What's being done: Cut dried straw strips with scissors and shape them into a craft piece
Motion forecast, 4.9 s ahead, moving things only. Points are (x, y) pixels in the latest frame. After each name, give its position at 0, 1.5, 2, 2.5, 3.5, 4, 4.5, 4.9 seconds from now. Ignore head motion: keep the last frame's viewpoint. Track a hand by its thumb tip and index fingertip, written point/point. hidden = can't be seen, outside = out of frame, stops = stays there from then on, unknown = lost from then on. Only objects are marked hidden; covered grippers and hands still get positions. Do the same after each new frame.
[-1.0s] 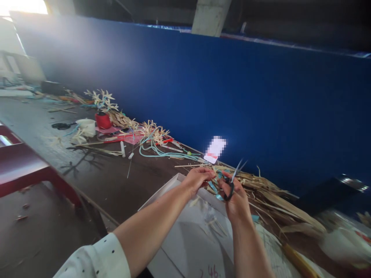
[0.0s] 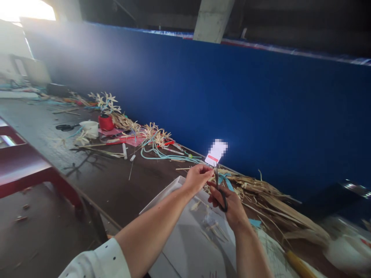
black-handled scissors: (219, 188) (218, 187) (237, 185) (236, 187) (236, 187) (233, 187) stops
small folded straw piece: (214, 169) (214, 171) (221, 183) (222, 186) (222, 190) (220, 187) (220, 186) (218, 185)
left hand: (214, 171)/(212, 173) (215, 172)/(213, 174) (222, 184)/(220, 184) (222, 187)/(220, 187) (222, 192)/(221, 190) (224, 189)/(221, 190) (222, 186)/(220, 189) (217, 185)/(217, 188)
right hand: (211, 188)/(208, 184) (210, 188)/(207, 183) (226, 182)/(230, 174) (225, 184)/(227, 175) (225, 184)/(227, 175) (222, 186)/(225, 174) (222, 185)/(227, 174) (219, 184)/(225, 175)

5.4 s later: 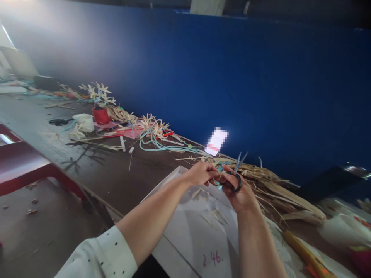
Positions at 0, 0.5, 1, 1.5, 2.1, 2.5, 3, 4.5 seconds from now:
black-handled scissors: (235, 174) (237, 174) (236, 173) (237, 174) (240, 173) (254, 179) (257, 180) (235, 173)
small folded straw piece: (221, 175) (223, 176) (222, 176) (223, 179) (225, 179) (222, 182) (212, 199) (220, 174)
left hand: (224, 173)/(220, 178) (226, 175)/(223, 177) (224, 177)/(220, 178) (224, 182)/(222, 178) (225, 180)/(220, 179) (223, 186)/(221, 185) (212, 203)/(213, 203) (222, 175)/(218, 176)
right hand: (225, 173)/(225, 166) (226, 174)/(226, 166) (225, 172)/(225, 165) (225, 172)/(225, 166) (228, 171)/(228, 166) (244, 169)/(247, 168) (246, 170)/(249, 169) (224, 173)/(226, 165)

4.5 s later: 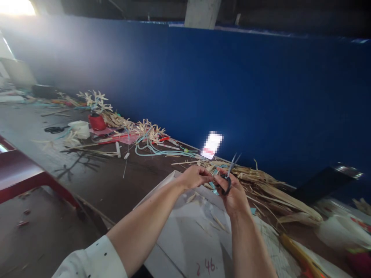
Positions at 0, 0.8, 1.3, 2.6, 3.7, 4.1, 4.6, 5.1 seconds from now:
black-handled scissors: (228, 176) (232, 176) (229, 175) (231, 175) (237, 175) (234, 175) (230, 175) (228, 176)
small folded straw piece: (213, 178) (215, 178) (214, 178) (217, 181) (220, 186) (218, 180) stops
left hand: (215, 178)/(211, 180) (214, 180)/(212, 180) (216, 178)/(212, 179) (217, 183)/(215, 183) (216, 186)/(218, 182) (217, 197)/(222, 188) (217, 177)/(213, 178) (216, 183)/(213, 183)
right hand: (216, 176)/(219, 168) (220, 174)/(223, 167) (218, 175)/(220, 167) (220, 174)/(221, 169) (226, 171)/(227, 168) (221, 173)/(227, 167) (218, 173)/(224, 167) (216, 174)/(221, 166)

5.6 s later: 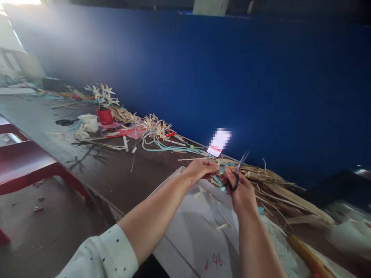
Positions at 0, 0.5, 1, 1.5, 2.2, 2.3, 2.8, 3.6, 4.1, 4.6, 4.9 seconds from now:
black-handled scissors: (237, 173) (217, 177) (214, 177) (214, 177) (214, 176) (216, 177) (251, 174) (237, 172) (241, 173) (238, 175) (238, 174)
small folded straw piece: (220, 168) (210, 156) (208, 155) (209, 155) (209, 155) (210, 156) (218, 167) (222, 169) (223, 172) (225, 179) (225, 178)
left hand: (222, 167)/(218, 169) (209, 152)/(208, 157) (209, 152)/(208, 157) (209, 152)/(209, 157) (209, 153)/(208, 157) (210, 153)/(209, 157) (220, 163)/(216, 166) (225, 167)/(219, 168) (223, 171)/(220, 172) (227, 178)/(223, 179) (224, 179)/(223, 179)
right hand: (228, 170)/(225, 168) (210, 179)/(206, 173) (206, 180)/(204, 175) (206, 180)/(204, 174) (206, 180)/(204, 175) (207, 180)/(206, 174) (243, 167)/(243, 165) (224, 172)/(228, 164) (228, 172)/(231, 164) (227, 174)/(229, 165) (226, 175)/(229, 165)

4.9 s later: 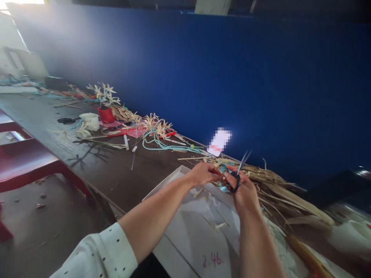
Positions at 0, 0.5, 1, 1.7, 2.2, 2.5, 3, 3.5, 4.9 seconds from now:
black-handled scissors: (238, 174) (238, 174) (232, 174) (217, 178) (217, 178) (218, 177) (241, 172) (240, 173) (245, 174)
small folded straw piece: (224, 177) (225, 180) (220, 165) (212, 158) (211, 158) (212, 157) (221, 164) (226, 174) (231, 177)
left hand: (223, 178)/(222, 178) (227, 178)/(224, 178) (221, 161)/(219, 165) (213, 157)/(212, 161) (212, 157)/(212, 160) (213, 155)/(212, 159) (221, 165)/(220, 162) (227, 176)/(225, 173) (231, 179)/(229, 179)
right hand: (225, 174)/(228, 164) (226, 173)/(229, 165) (224, 171)/(222, 167) (209, 181)/(209, 174) (209, 180)/(208, 175) (210, 177)/(209, 173) (227, 171)/(231, 164) (227, 172)/(231, 164) (233, 170)/(234, 166)

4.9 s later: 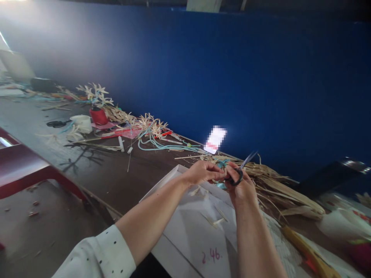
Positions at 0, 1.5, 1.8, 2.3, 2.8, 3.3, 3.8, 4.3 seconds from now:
black-handled scissors: (240, 170) (256, 177) (258, 176) (255, 176) (233, 170) (229, 170) (232, 170) (236, 169)
small folded straw piece: (227, 174) (223, 187) (215, 190) (214, 182) (213, 174) (215, 171) (217, 171) (218, 172)
left hand: (226, 175)/(225, 176) (222, 191)/(223, 191) (216, 193)/(214, 191) (194, 193)/(195, 191) (212, 177)/(212, 177) (215, 172)/(213, 174) (216, 174)/(216, 172) (218, 171)/(217, 174)
right hand: (228, 166)/(230, 162) (247, 166)/(250, 166) (249, 165)/(251, 166) (245, 166)/(248, 165) (221, 171)/(223, 163) (217, 172)/(220, 163) (220, 171)/(223, 163) (223, 168)/(226, 162)

